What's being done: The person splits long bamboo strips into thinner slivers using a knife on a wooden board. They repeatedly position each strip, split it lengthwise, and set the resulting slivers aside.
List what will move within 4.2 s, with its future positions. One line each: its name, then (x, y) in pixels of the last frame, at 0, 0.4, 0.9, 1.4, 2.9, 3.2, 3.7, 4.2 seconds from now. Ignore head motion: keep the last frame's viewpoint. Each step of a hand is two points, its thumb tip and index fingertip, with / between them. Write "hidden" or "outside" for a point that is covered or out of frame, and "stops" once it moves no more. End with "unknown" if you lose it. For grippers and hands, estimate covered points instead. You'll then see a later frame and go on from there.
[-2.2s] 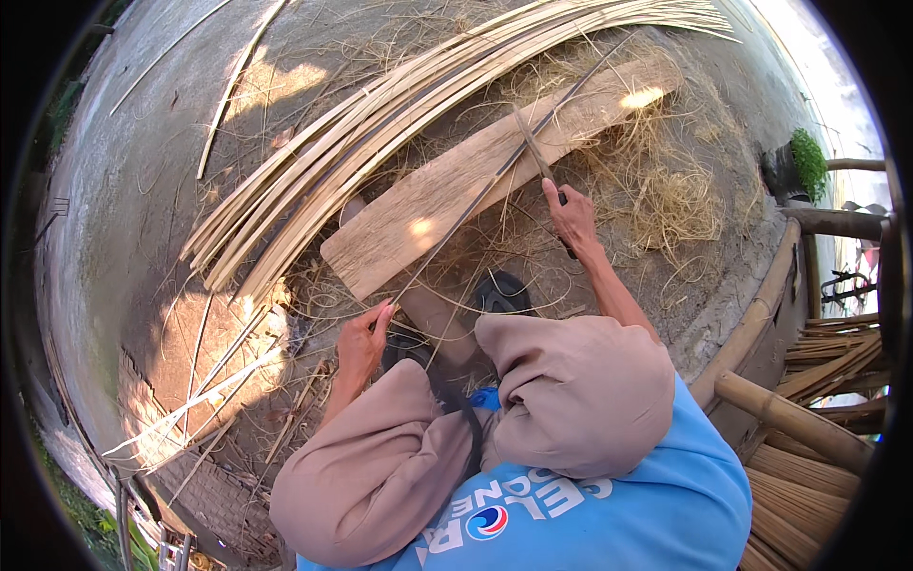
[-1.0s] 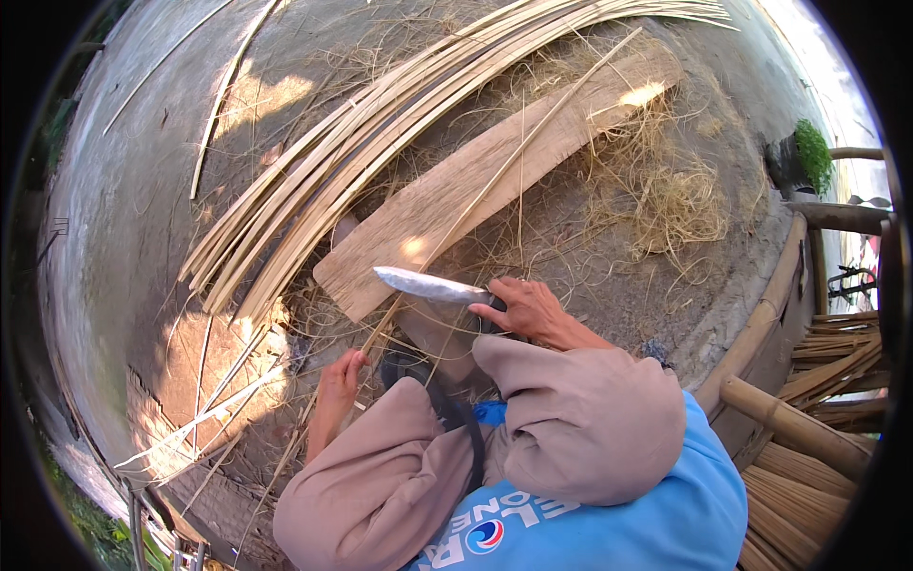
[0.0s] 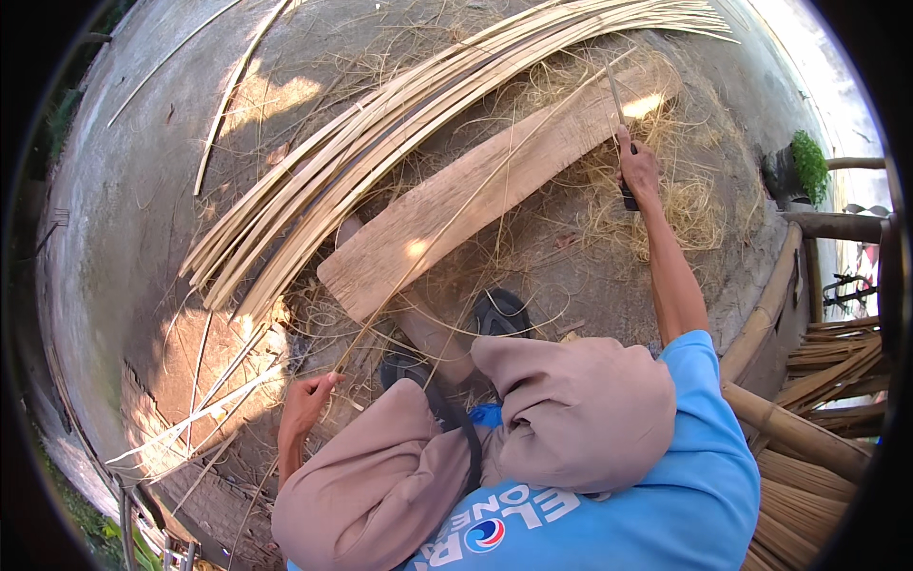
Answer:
black-handled knife: (622, 123) (557, 168) (498, 202) (504, 206) (598, 117) (553, 169) (543, 186) (490, 231)
long thin bamboo strip: (425, 253) (440, 247) (432, 257) (430, 261) (417, 298) (432, 275) stops
left hand: (336, 374)/(339, 384) (383, 340)/(374, 358) (390, 325)/(376, 337) (366, 360)/(355, 369) (351, 398)/(348, 401) (408, 336)/(396, 310) (412, 305)/(408, 297) (409, 305)/(404, 295)
right hand: (621, 134)/(622, 168) (560, 183)/(564, 214) (512, 232)/(538, 248) (531, 210)/(556, 232) (596, 131)/(613, 161) (552, 179)/(562, 210) (533, 224)/(546, 244) (515, 241)/(536, 254)

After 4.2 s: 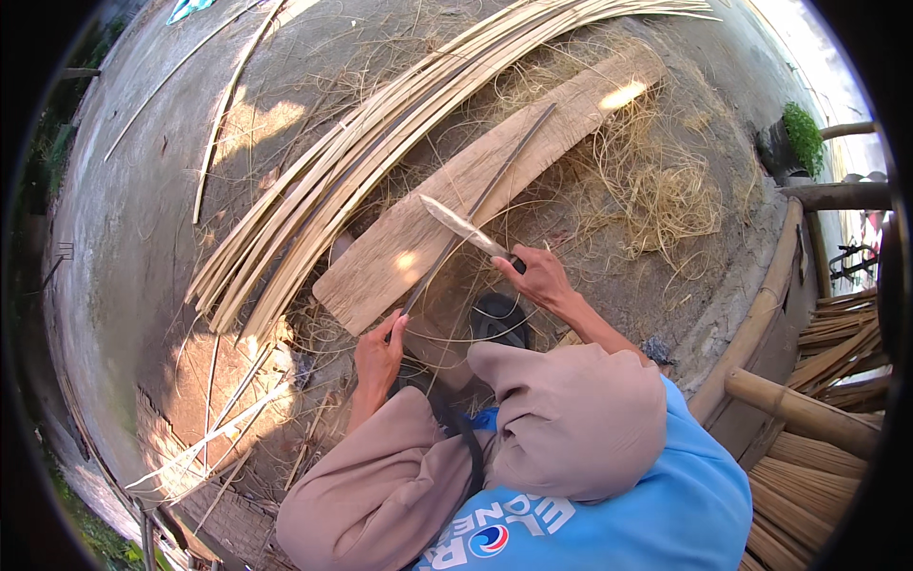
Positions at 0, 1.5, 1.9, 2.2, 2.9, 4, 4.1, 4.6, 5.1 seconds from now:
black-handled knife: (478, 237) (542, 162) (520, 169) (534, 166) (583, 139) (581, 139) (503, 183) (519, 171) (513, 192)
left hand: (403, 318)/(399, 308) (402, 323)/(404, 338) (402, 321)/(396, 338) (396, 330)/(393, 344) (403, 314)/(394, 349) (385, 331)/(379, 362) (389, 334)/(382, 366) (394, 325)/(386, 360) (399, 312)/(401, 336)
right hand: (503, 245)/(526, 256) (542, 179)/(559, 207) (525, 198)/(545, 215) (541, 196)/(561, 214) (569, 157)/(581, 185) (560, 158)/(578, 187) (523, 211)/(548, 229) (534, 196)/(554, 217) (536, 206)/(559, 224)

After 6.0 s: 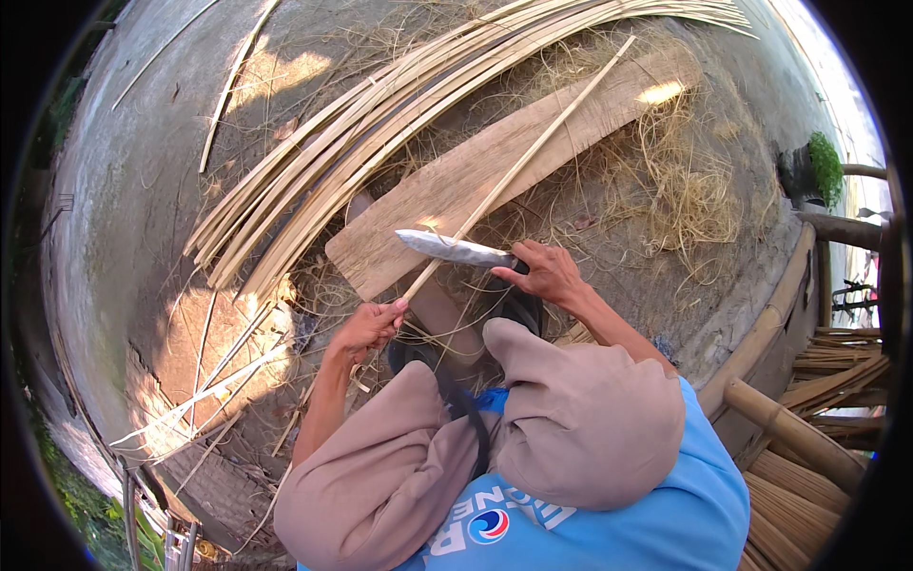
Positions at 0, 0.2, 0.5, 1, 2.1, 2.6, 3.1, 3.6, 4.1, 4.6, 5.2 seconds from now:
black-handled knife: (469, 253) (578, 156) (481, 228) (485, 238) (510, 205) (635, 122) (603, 190) stops
long thin bamboo strip: (464, 230) (448, 248) (439, 250) (438, 254) (433, 255) (374, 235) (282, 288) (277, 375) (258, 385) stops
left hand: (403, 296)/(393, 325) (402, 305)/(392, 333) (393, 308)/(384, 337) (387, 311)/(379, 337) (386, 328)/(379, 343) (331, 315)/(310, 353) (225, 351)/(219, 349) (341, 334)/(360, 322) (294, 372)/(299, 365) (305, 370)/(317, 360) (309, 369)/(328, 369)
right hand: (495, 275)/(520, 260) (591, 179)/(604, 201) (499, 259)/(523, 265) (515, 242)/(536, 244) (528, 229)/(546, 242) (614, 134)/(632, 127) (498, 171)/(528, 168) (413, 316)/(420, 292) (401, 337)/(404, 330) (407, 342)/(408, 322) (392, 338)/(399, 338)

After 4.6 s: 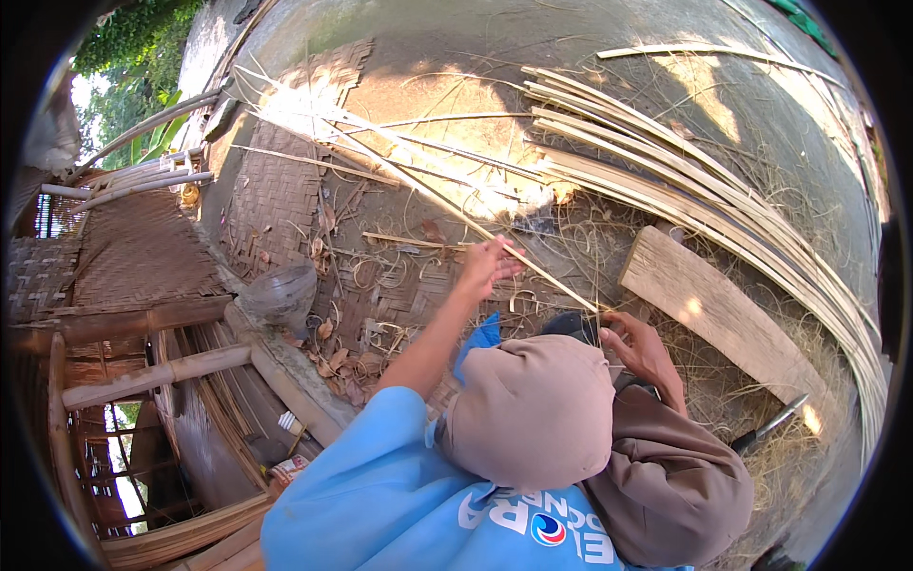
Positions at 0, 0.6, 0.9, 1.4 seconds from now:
long thin bamboo strip: (435, 197) (450, 199) (445, 197) (385, 143)
left hand: (501, 239)/(512, 247) (504, 244)/(513, 263) (523, 277)/(530, 293) (456, 186)/(457, 196)
right hand: (601, 334)/(605, 322) (590, 317)/(585, 320) (590, 314)/(585, 318) (657, 322)/(646, 319)

